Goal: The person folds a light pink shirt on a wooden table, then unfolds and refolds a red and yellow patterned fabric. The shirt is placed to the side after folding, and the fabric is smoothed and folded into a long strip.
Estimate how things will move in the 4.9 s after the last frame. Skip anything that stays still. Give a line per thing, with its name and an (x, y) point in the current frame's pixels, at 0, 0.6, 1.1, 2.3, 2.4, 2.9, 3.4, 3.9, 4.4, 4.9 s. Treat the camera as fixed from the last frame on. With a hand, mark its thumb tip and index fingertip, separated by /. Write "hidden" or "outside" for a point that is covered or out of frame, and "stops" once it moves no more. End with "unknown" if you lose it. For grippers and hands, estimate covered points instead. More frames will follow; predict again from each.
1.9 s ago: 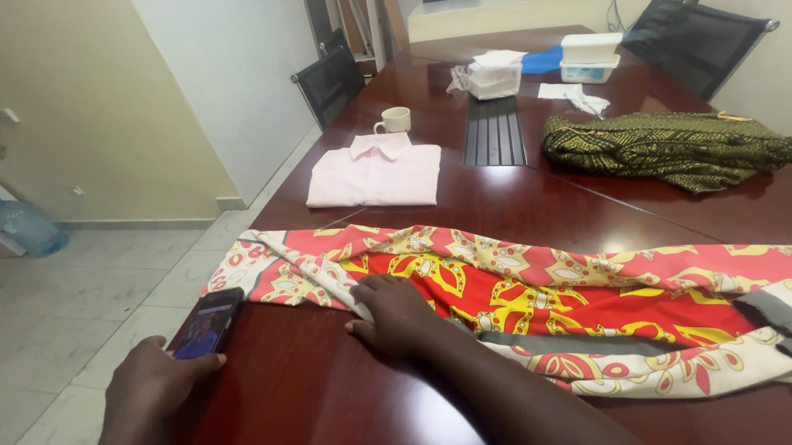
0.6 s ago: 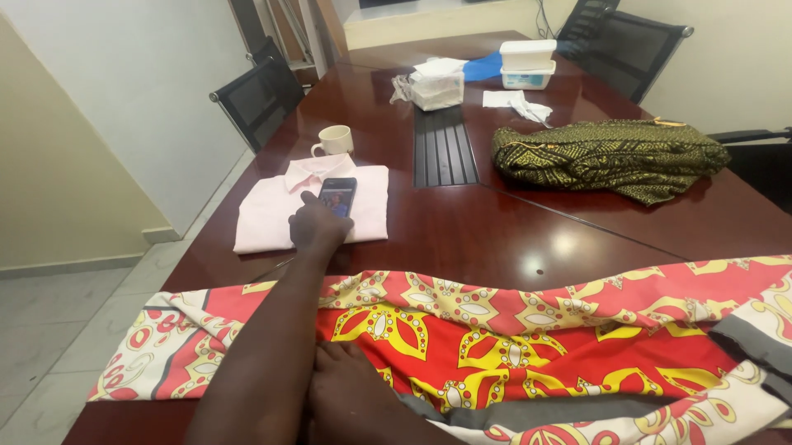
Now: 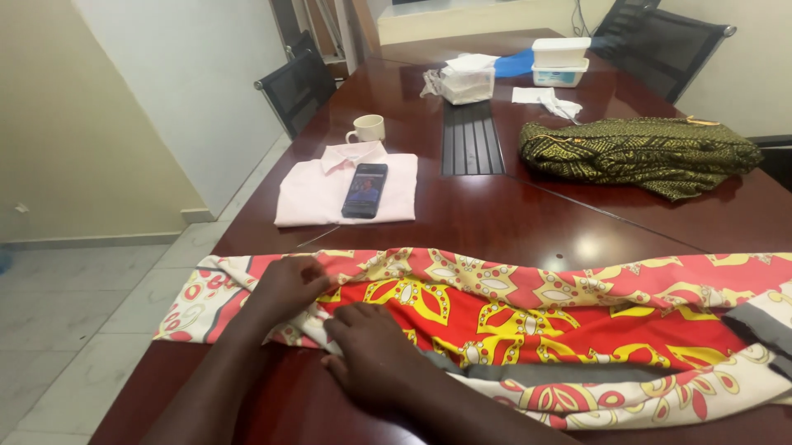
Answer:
red and yellow patterned fabric: (520, 335) (513, 333) (512, 332) (497, 347) (497, 348) (500, 347) (500, 347) (478, 350) (482, 350) (482, 358)
left hand: (327, 284)/(321, 286) (304, 300)/(273, 326) (276, 300)/(238, 328) (261, 272)/(271, 266) (281, 270)/(273, 255) (302, 270)/(280, 241) (267, 309)/(225, 295) (173, 336)/(129, 341) (212, 316)/(180, 300) (198, 270)/(190, 275)
right hand: (327, 363)/(328, 338) (324, 367)/(332, 369) (315, 382)/(316, 372) (302, 436)/(320, 429) outside/(314, 435) (296, 438)/(272, 421) outside/(267, 415) outside/(266, 404) outside outside

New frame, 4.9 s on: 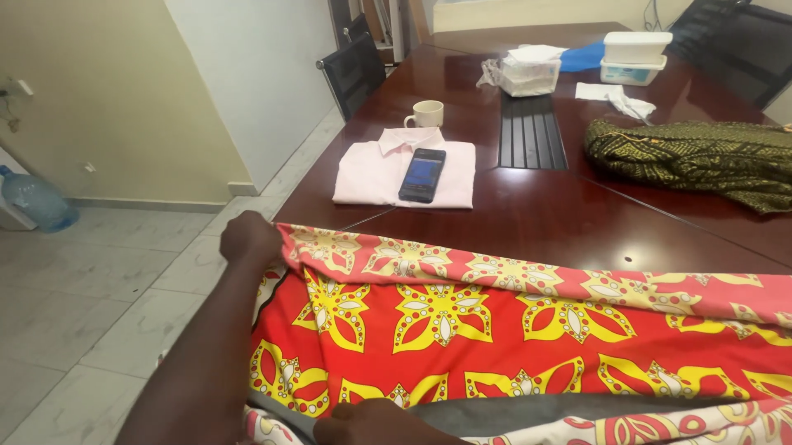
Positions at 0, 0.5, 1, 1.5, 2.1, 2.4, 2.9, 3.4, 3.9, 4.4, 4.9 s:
red and yellow patterned fabric: (544, 349) (544, 349) (543, 341) (543, 339) (536, 338) (545, 339) (539, 335) (541, 331) (544, 332) (552, 337) (554, 329)
left hand: (269, 233)/(261, 237) (303, 222)/(281, 220) (282, 244)/(249, 248) (304, 255)/(275, 242) (535, 280)/(506, 250) (533, 283)/(505, 247) (530, 281)/(504, 246) (581, 289)/(562, 243) (716, 337)/(675, 289) (687, 326)/(650, 277) (681, 324)/(643, 276)
right hand: outside/(333, 444) (344, 431)/(332, 421) (421, 308)/(416, 268) (430, 300)/(436, 260) (610, 301)/(624, 267) (789, 316)/outside outside outside outside outside outside

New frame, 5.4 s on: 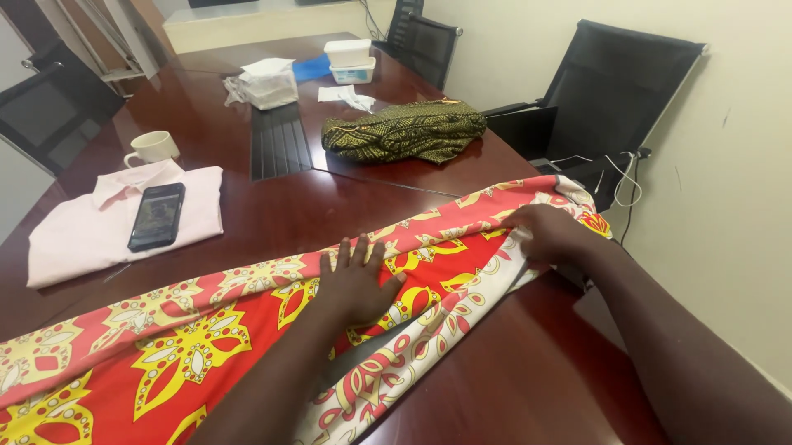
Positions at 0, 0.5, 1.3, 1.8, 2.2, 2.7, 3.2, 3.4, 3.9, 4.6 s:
left hand: (402, 271)/(378, 246) (402, 267)/(380, 242) (404, 271)/(381, 237) (403, 266)/(379, 242) (403, 267)/(380, 243) (401, 272)/(377, 238) (401, 268)/(377, 243) (401, 268)/(375, 242) (400, 269)/(370, 237) (384, 263)/(360, 239)
right hand: (528, 245)/(508, 229) (587, 237)/(578, 193) (683, 241)/(686, 220) (454, 360)/(441, 298) (436, 368)/(425, 358) outside/(453, 443) (441, 323)/(442, 279) (453, 292)/(467, 291) (429, 248)/(434, 216) (433, 244)/(440, 223)

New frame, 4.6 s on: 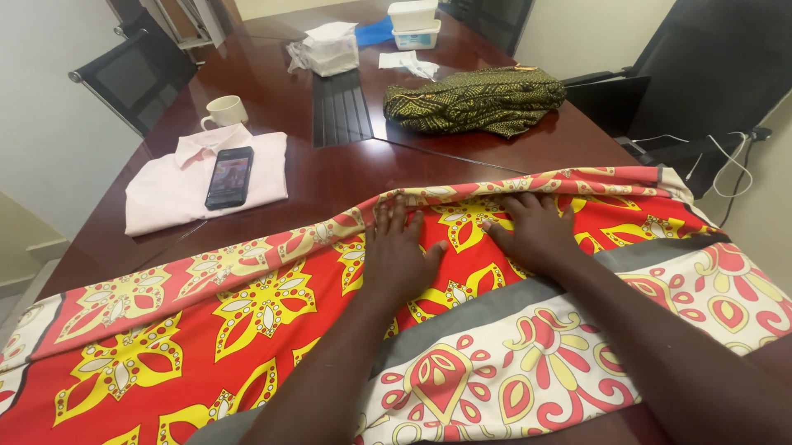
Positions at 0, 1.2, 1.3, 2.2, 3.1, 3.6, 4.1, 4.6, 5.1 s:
red and yellow patterned fabric: (384, 299) (406, 336) (405, 344) (414, 343) (413, 352) stops
left hand: (443, 240)/(418, 214) outside/(567, 362) (553, 439)/(579, 382) (314, 297)/(315, 272) (287, 262)/(282, 261) (302, 276)/(298, 274) (302, 274)/(306, 276) stops
right hand: (492, 224)/(501, 202) (542, 214)/(555, 218) (551, 205)/(567, 218) (563, 204)/(588, 197) (573, 199)/(580, 205) (524, 211)/(526, 214) outside (370, 427)/(368, 436) unknown

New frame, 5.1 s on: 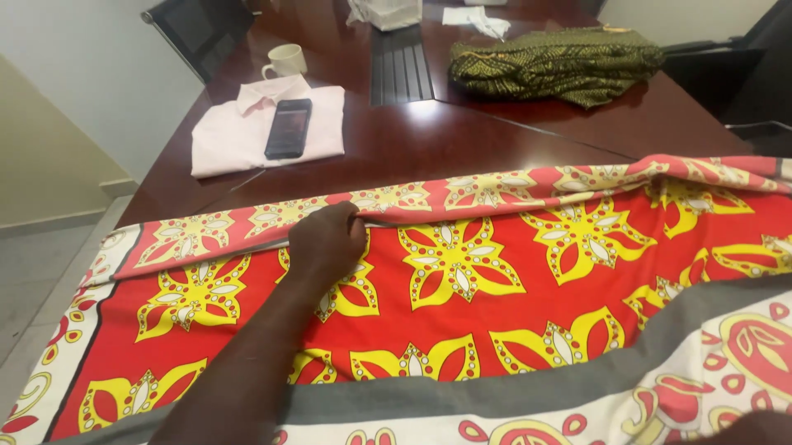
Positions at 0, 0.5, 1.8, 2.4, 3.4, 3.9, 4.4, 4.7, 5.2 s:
red and yellow patterned fabric: (460, 309) (465, 313) (454, 311) (452, 310) (447, 313) (453, 306) (457, 307) (457, 311) (466, 331)
left hand: (356, 220)/(357, 219) (360, 222)/(360, 223) (356, 221)/(351, 222) (357, 221)/(351, 223) (358, 224)/(339, 177) (362, 223)/(338, 174) (378, 231)/(351, 186) (379, 238)/(355, 201) (389, 268)/(362, 223)

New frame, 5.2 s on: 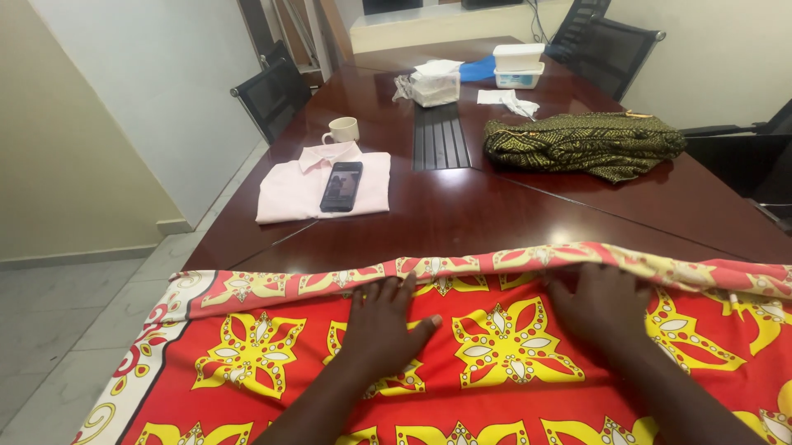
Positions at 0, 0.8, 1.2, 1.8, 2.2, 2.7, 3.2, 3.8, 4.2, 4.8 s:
red and yellow patterned fabric: (507, 388) (503, 385) (502, 383) (506, 381) (506, 383) (508, 384) (507, 394) (509, 392) (508, 373) (506, 361)
left hand: (434, 319)/(409, 274) (419, 300)/(389, 258) (372, 266)/(343, 230) (340, 254)/(344, 252) (343, 263)/(341, 262) (344, 263)/(340, 263) (343, 269)/(338, 270) (364, 275)/(341, 246) (350, 270)/(351, 248) (350, 264)/(356, 258)
right hand: (546, 277)/(568, 293) (622, 264)/(650, 263) (613, 268)/(634, 267) (626, 259)/(654, 259) (655, 243)/(674, 252) (725, 235)/(767, 253) (789, 256)/(783, 244) (731, 239)/(743, 238) (596, 220)/(609, 208) (368, 262)/(358, 242)

